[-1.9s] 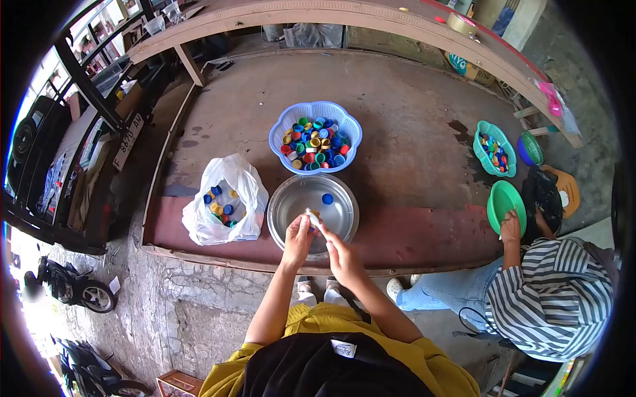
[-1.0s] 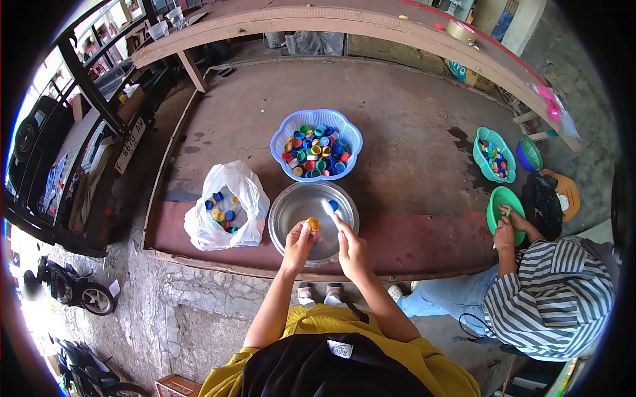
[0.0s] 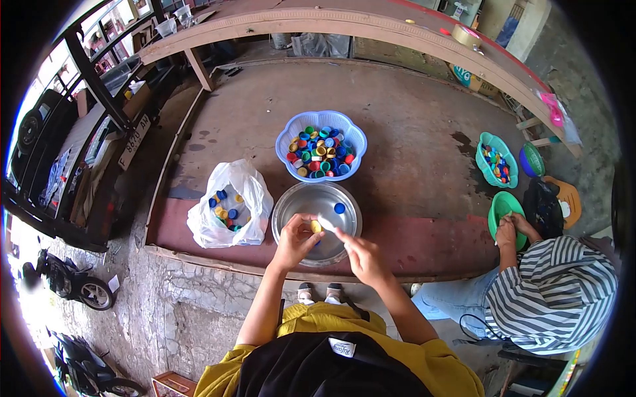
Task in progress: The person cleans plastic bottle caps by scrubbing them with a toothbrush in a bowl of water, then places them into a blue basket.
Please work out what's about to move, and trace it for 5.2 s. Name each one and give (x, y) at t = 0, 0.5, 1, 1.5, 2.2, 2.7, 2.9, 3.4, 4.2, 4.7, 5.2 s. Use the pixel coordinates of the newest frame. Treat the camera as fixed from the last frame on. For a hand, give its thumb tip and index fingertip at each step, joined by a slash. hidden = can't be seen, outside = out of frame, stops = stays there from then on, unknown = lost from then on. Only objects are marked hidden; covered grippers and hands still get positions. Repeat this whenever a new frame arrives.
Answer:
white and pink toothbrush: (334, 229) (346, 223) (342, 224) (348, 225) (345, 225) (346, 230) (350, 224) (347, 223) (341, 220) (340, 214) (348, 207)
yellow bottle cap: (316, 227) (317, 227) (320, 231) (320, 226) (321, 227) (320, 226) (318, 226) (316, 226) (323, 222) (316, 214) (322, 212)
left hand: (321, 236)/(316, 219) (322, 236)/(301, 208) (323, 240)/(300, 213) (323, 234)/(300, 208) (319, 233)/(309, 207) (321, 233)/(300, 206) (321, 232)/(299, 206) (319, 233)/(293, 201) (322, 230)/(290, 193) (317, 223)/(284, 186) (321, 216)/(312, 197)
right hand: (347, 248)/(337, 228) (357, 241)/(347, 221) (346, 242)/(339, 223) (352, 239)/(347, 223) (350, 238)/(346, 222) (347, 242)/(341, 226) (352, 236)/(347, 220) (348, 241)/(343, 224) (344, 239)/(339, 219) (345, 229)/(336, 212) (350, 220)/(344, 203)

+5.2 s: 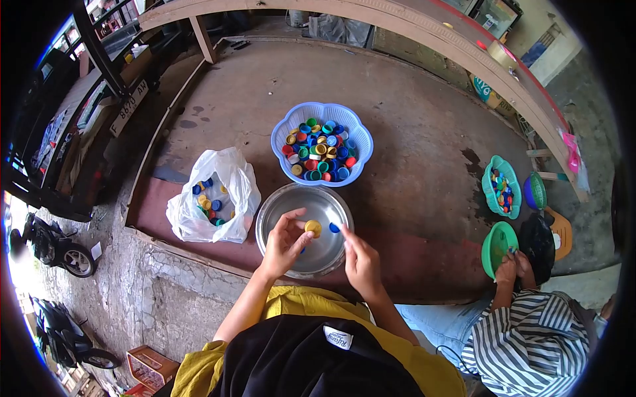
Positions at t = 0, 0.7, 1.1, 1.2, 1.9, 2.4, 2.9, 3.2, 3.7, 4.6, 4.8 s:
white and pink toothbrush: (343, 228) (334, 230) (335, 235) (336, 236) (335, 240) (342, 247) (369, 255) (371, 271) (352, 288) (351, 289) (351, 282)
yellow bottle cap: (312, 228) (314, 234) (306, 229) (306, 228) (315, 241) (310, 129) hidden hidden hidden hidden hidden
blue bottle cap: (334, 227) (334, 227) (334, 227) (334, 227) (334, 227) (334, 227) (334, 227) (334, 233) (316, 217) (319, 236) (312, 239)
left hand: (310, 234)/(304, 210) (315, 244)/(297, 210) (305, 235)/(288, 205) (305, 234)/(288, 205) (310, 245)/(299, 221) (312, 129)/(306, 119) (330, 240)/(337, 221) (328, 240)/(334, 221) (315, 221)/(317, 205) (319, 241)/(305, 193) (311, 244)/(297, 198)
right hand: (343, 243)/(339, 224) (341, 244)/(333, 225) (339, 248)/(333, 231) (341, 251)/(337, 233) (339, 255)/(334, 237) (348, 262)/(345, 247) (371, 272)/(371, 255) (372, 286)/(375, 270) (355, 304)/(356, 289) (354, 306)/(356, 290) (353, 297)/(354, 280)

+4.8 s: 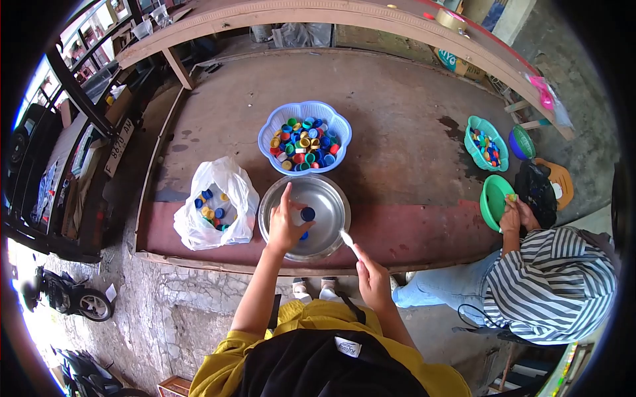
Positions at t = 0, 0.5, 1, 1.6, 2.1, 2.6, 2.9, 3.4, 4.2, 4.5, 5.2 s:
white and pink toothbrush: (354, 248) (329, 227) (329, 231) (331, 224) (336, 217) (327, 209) (329, 214) (325, 214) (321, 220) (322, 216) (319, 200)
blue bottle cap: (308, 213) (310, 224) (309, 226) (308, 224) (305, 218) (300, 198) (306, 197) (304, 209) (300, 219) (304, 216) (315, 213)
left hand: (311, 225)/(289, 184) (315, 236)/(279, 195) (316, 236)/(278, 196) (315, 237)/(276, 194) (312, 233)/(273, 188) (308, 213)/(276, 172) (310, 209)/(295, 179) (301, 214)/(296, 191) (296, 224)/(301, 193) (305, 227)/(296, 186) (314, 226)/(287, 179)
right hand: (359, 262)/(356, 245) (339, 243)/(328, 226) (339, 245)/(329, 228) (339, 238)/(328, 217) (345, 231)/(335, 213) (336, 224)/(328, 205) (338, 226)/(329, 207) (334, 230)/(327, 211) (331, 238)/(324, 221) (332, 229)/(323, 212) (318, 217)/(318, 209)

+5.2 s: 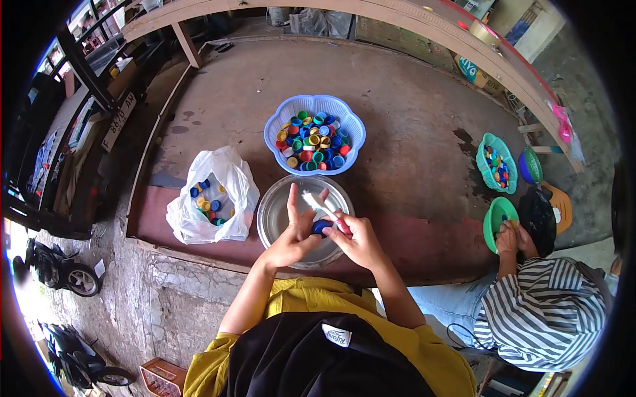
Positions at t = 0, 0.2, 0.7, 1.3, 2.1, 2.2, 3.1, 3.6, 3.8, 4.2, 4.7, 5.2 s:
white and pink toothbrush: (327, 211) (341, 202) (350, 216) (339, 225) (347, 218) (333, 234) (348, 217) (345, 216) (350, 215) (326, 219) (334, 215) (349, 216)
blue bottle cap: (322, 227) (324, 216) (314, 214) (311, 219) (311, 223) (306, 225) (307, 227) (306, 227) (308, 228) (315, 229) (313, 220) (307, 220)
left hand: (318, 238)/(294, 184) (321, 228)/(316, 204) (315, 222)/(311, 211) (313, 227)/(312, 216) (316, 232)/(315, 223) (314, 234)/(314, 223) (311, 236)/(308, 223) (308, 235)/(308, 221) (309, 238)/(310, 222) (316, 238)/(312, 218) (320, 233)/(311, 212) (317, 232)/(306, 211)
right hand: (324, 231)/(325, 221) (328, 221)/(329, 209) (355, 225)/(347, 222) (345, 233)/(341, 229) (348, 230)/(348, 225) (343, 240)/(341, 233) (351, 227)/(351, 221) (349, 227)/(351, 218) (352, 222)/(352, 217) (325, 234)/(324, 221) (335, 232)/(332, 215) (352, 224)/(352, 213)

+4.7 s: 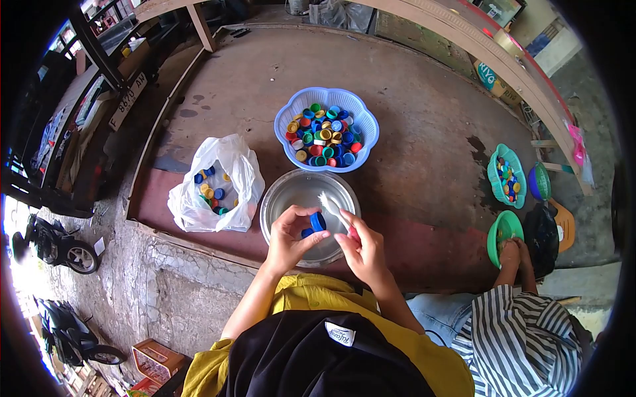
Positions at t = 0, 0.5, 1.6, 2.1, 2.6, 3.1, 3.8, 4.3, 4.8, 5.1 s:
white and pink toothbrush: (341, 218) (355, 219) (344, 228) (340, 229) (334, 234) (353, 238) (375, 263) (359, 282) (353, 288) (348, 290)
blue bottle cap: (318, 221) (312, 220) (321, 222) (318, 218) (318, 226) (317, 238) hidden hidden hidden hidden
left hand: (324, 235)/(317, 212) (321, 234)/(311, 211) (319, 229)/(320, 212) (320, 232)/(314, 207) (302, 215)/(325, 219) (309, 219)/(320, 246) (327, 156)/(301, 132) (299, 244)/(309, 228) (308, 234)/(316, 217) (310, 232)/(315, 210)
right hand: (340, 236)/(338, 218) (357, 228)/(359, 217) (354, 239)/(353, 228) (350, 238)/(348, 229) (342, 246)/(343, 241) (356, 247)/(358, 242) (375, 276)/(374, 272) (361, 295)/(361, 288) (355, 300)/(356, 293) (350, 301)/(351, 294)

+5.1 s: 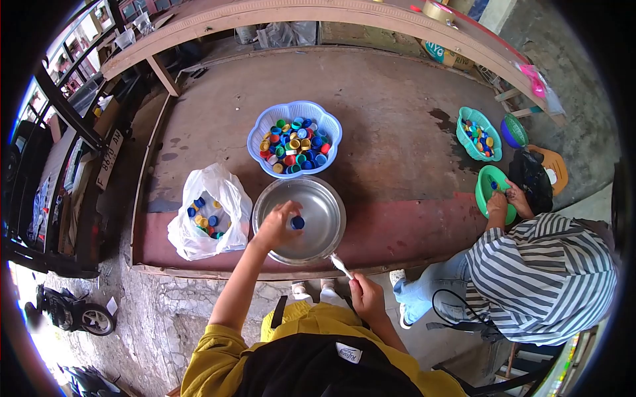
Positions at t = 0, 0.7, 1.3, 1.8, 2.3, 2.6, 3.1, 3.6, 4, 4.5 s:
white and pink toothbrush: (347, 272) (349, 276) (350, 251) (312, 250) (308, 245) (317, 235) (341, 225) (330, 222) (319, 222) (322, 221)
blue bottle cap: (297, 222) (294, 213) (306, 225) (301, 233) (302, 232) (303, 233) (303, 232) (311, 228) (298, 215) (297, 217)
left hand: (300, 230)/(299, 209) (299, 224)/(294, 201) (307, 238)/(290, 200) (304, 245)/(278, 211) (305, 243)/(277, 209) (306, 244)/(276, 208) (306, 244)/(275, 205) (310, 234)/(292, 207) (305, 222)/(283, 196) (301, 224)/(283, 199)
right hand: (352, 282)/(351, 276) (355, 286)/(354, 280) (356, 264)/(355, 245) (333, 258)/(318, 241) (327, 256)/(308, 243) (334, 249)/(317, 234) (336, 236)/(338, 218) (320, 230)/(315, 229) (328, 230)/(328, 227) (334, 230)/(331, 231)

